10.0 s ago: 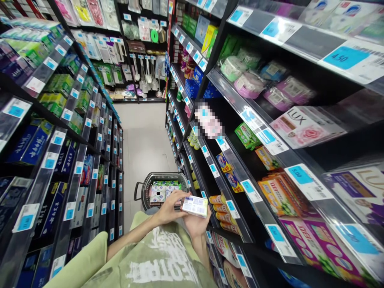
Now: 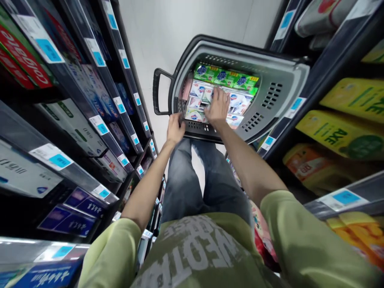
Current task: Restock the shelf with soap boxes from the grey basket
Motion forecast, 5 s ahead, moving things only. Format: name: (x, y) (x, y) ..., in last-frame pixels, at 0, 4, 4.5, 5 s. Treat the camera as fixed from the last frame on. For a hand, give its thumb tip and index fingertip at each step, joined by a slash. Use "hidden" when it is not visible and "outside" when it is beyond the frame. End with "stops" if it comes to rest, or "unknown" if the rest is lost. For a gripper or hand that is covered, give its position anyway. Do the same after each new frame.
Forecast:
white and green soap box: (211, 97) outside hidden hidden
right hand: (204, 105)/(213, 88) outside unknown

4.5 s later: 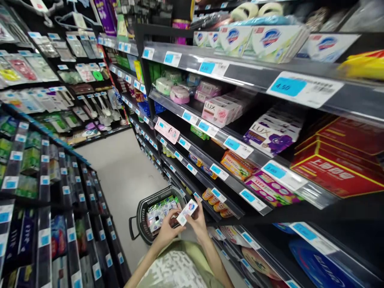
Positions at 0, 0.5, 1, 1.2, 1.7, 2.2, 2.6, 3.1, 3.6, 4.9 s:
white and green soap box: (187, 212) (179, 214) (180, 215) (180, 217) (173, 211) (174, 212) (176, 216) (177, 217) (177, 216) (176, 214)
left hand: (186, 227)/(182, 213) (174, 223)/(175, 215) (171, 214)/(175, 211) (173, 215)/(176, 214) (171, 216)/(170, 210) (174, 218)/(168, 209) (173, 220)/(170, 215) (175, 230)/(182, 226) (175, 229)/(183, 229) (173, 227)/(180, 222)
right hand: (186, 214)/(194, 197) (188, 208)/(186, 205) (186, 206)/(184, 203) (186, 206)/(185, 201) (185, 206)/(181, 206) (185, 206)/(185, 205) (186, 207)/(182, 198) (187, 201)/(171, 202) stops

